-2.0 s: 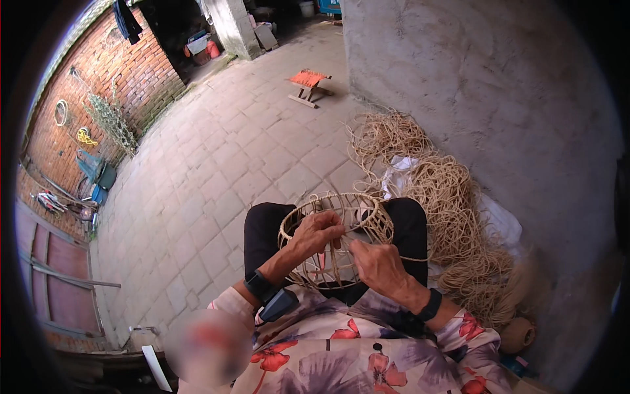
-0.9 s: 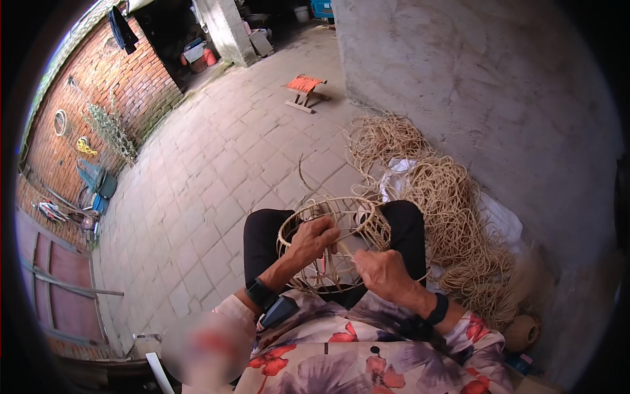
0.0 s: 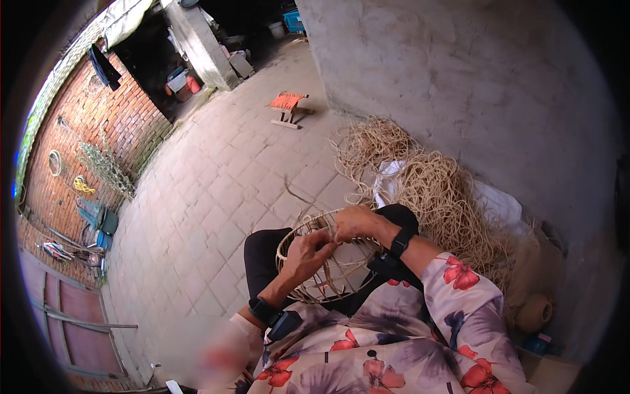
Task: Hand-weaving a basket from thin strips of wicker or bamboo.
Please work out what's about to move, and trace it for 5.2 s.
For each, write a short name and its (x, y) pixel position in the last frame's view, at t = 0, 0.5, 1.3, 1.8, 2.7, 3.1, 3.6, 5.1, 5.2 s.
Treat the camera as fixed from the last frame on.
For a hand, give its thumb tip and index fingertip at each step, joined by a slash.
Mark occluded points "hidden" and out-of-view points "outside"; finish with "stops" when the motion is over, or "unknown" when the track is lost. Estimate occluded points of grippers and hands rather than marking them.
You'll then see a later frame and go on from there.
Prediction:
long wicker weaving strand: (337, 236) (343, 237) (376, 238) (459, 213) (510, 137) (381, 225) (335, 236) (329, 235) (329, 218)
left hand: (333, 246)/(328, 246) (336, 244)/(334, 252) (337, 245)/(329, 243) (324, 230)/(318, 229) (320, 233)/(315, 235) (319, 239)/(315, 246) (317, 239)/(316, 248) (327, 247)/(320, 241) (325, 247)/(320, 243)
right hand: (348, 241)/(347, 236) (343, 257)/(344, 244) (393, 238)/(396, 235) (582, 195)/(579, 194) (581, 122)/(571, 113) (519, 194)/(522, 193) (343, 244)/(342, 236) (331, 241)/(336, 241) (330, 227)/(336, 227)

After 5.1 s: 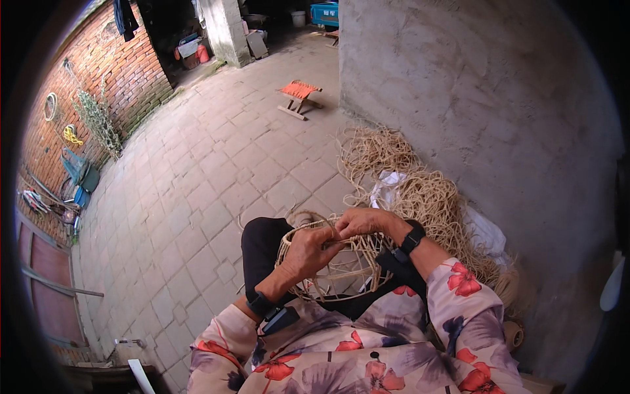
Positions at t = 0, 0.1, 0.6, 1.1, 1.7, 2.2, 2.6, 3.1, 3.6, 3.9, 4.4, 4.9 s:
open wicker basket frame: (335, 258) (335, 258) (333, 260) (335, 260) (333, 260) (334, 248) (336, 247) (329, 227) (243, 167) (267, 169) (328, 195) (323, 203)
long wicker weaving strand: (340, 234) (345, 218) (348, 235) (345, 225) (340, 245) (364, 254) (335, 255) (348, 263) (362, 205) (370, 212) (351, 211) (396, 235)
left hand: (343, 247)/(337, 240) (341, 247)/(334, 242) (336, 239)/(334, 250) (339, 245)/(336, 250) (338, 231)/(334, 239) (325, 208)/(322, 218) (326, 211)/(324, 220) (305, 189)/(306, 199) (205, 149)/(214, 156) (234, 146)/(240, 154) (292, 162)/(297, 172) (291, 173)/(296, 181)
right hand: (342, 241)/(346, 242) (345, 227)/(349, 228) (353, 241)/(355, 234) (347, 229)/(354, 226) (343, 254)/(350, 251) (379, 263)/(376, 259) (342, 273)/(343, 270) (364, 269)/(361, 264) (499, 255)/(496, 256) (504, 266)/(503, 270) (371, 226)/(359, 214) (417, 225)/(411, 229)

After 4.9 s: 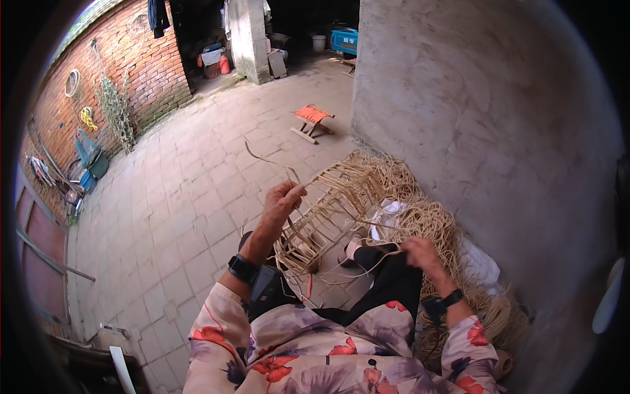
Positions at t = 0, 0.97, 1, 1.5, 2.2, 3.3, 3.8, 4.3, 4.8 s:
open wicker basket frame: (327, 217) (327, 214) (327, 214) (334, 260) (328, 270) (334, 269) stops
long wicker weaving strand: (389, 254) (363, 212) (364, 212) (373, 261) (337, 234) (341, 287) (342, 288) (353, 248) (345, 236)
left hand: (302, 187)/(305, 195) (304, 191)/(308, 198) (303, 191)/(307, 198) (336, 241)/(333, 242) (338, 247)/(335, 250) (343, 248)/(338, 256) (344, 247)/(340, 255) (346, 252)/(335, 258) (346, 250)/(337, 251)
right hand: (409, 246)/(403, 250) (397, 229)/(394, 230) (403, 228)/(400, 230) (382, 268)/(388, 266) (336, 232)/(341, 232) (349, 316)/(337, 305) (350, 315)/(338, 305) (361, 239)/(367, 230) (347, 237)/(348, 236)

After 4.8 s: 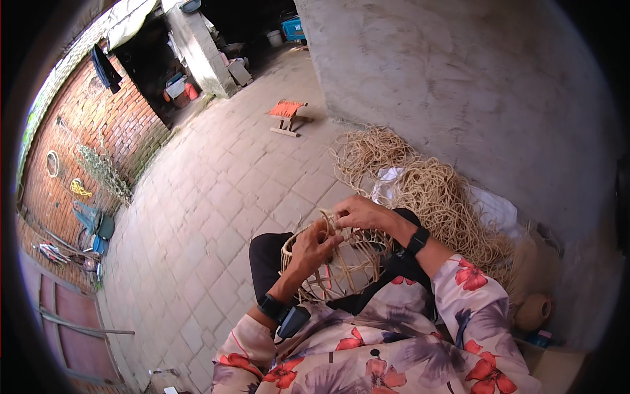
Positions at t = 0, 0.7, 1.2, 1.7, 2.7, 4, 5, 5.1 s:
long wicker weaving strand: (335, 223) (345, 242) (340, 241) (345, 245) (406, 268) (391, 255) (336, 253) (335, 250)
left hand: (339, 237)/(332, 239) (342, 238)/(336, 238) (337, 243)/(338, 237) (337, 245)/(335, 235) (323, 242)/(320, 241) (322, 241)/(327, 247) (319, 253)/(329, 247) (319, 253)/(329, 246)
right hand: (336, 223)/(339, 222) (354, 246)/(351, 236) (347, 257)/(344, 249) (355, 245)/(358, 245) (494, 174)/(495, 160) (486, 222)/(490, 223) (345, 262)/(346, 249) (341, 258)/(340, 246)

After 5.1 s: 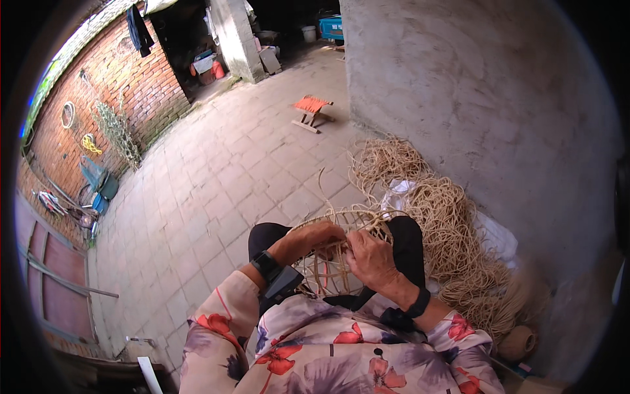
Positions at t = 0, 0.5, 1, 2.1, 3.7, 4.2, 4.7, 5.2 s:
long wicker weaving strand: (345, 244) (348, 243) (354, 242) (356, 252) (361, 251) (435, 247) (385, 309) (365, 262)
left hand: (329, 245)/(340, 240) (339, 248)/(346, 245) (345, 240)/(346, 239) (346, 254)/(345, 248) (358, 243)/(357, 246) (342, 247)/(342, 243) (343, 246)/(341, 246) (349, 246)/(340, 246)
right hand: (350, 254)/(351, 242) (355, 246)/(357, 242) (358, 249)/(361, 246) (362, 257)/(364, 254) (363, 260)/(365, 251) (549, 228)/(548, 225) (475, 247)/(476, 239) (353, 242)/(352, 243)

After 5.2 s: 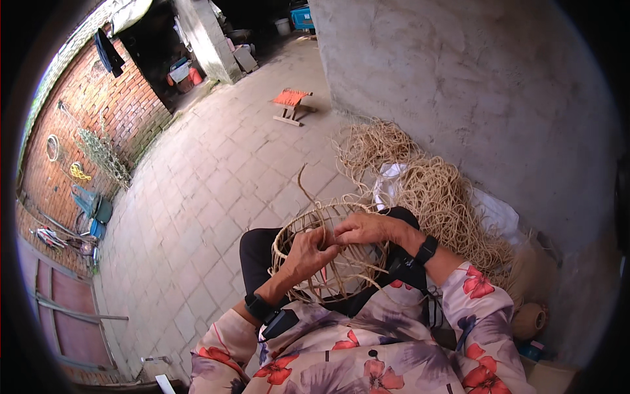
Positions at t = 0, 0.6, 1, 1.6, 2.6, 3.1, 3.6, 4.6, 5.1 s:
long wicker weaving strand: (356, 262) (354, 267) (354, 266) (351, 270) (404, 265) (389, 253) (351, 260) (442, 191) (397, 259)
left hand: (337, 249)/(328, 248) (339, 254)/(333, 250) (338, 253)/(336, 246) (337, 254)/(338, 254) (337, 257)/(335, 256) (341, 261)/(335, 258) (344, 263)/(338, 261) (338, 253)/(339, 256) (338, 255)/(336, 260)
right hand: (341, 243)/(342, 243) (342, 244)/(345, 242) (339, 242)/(343, 240) (358, 278)/(365, 275) (437, 253)/(439, 238) (397, 246)/(391, 247) (357, 266)/(358, 263) (567, 156)/(543, 130) (454, 195)/(454, 192)

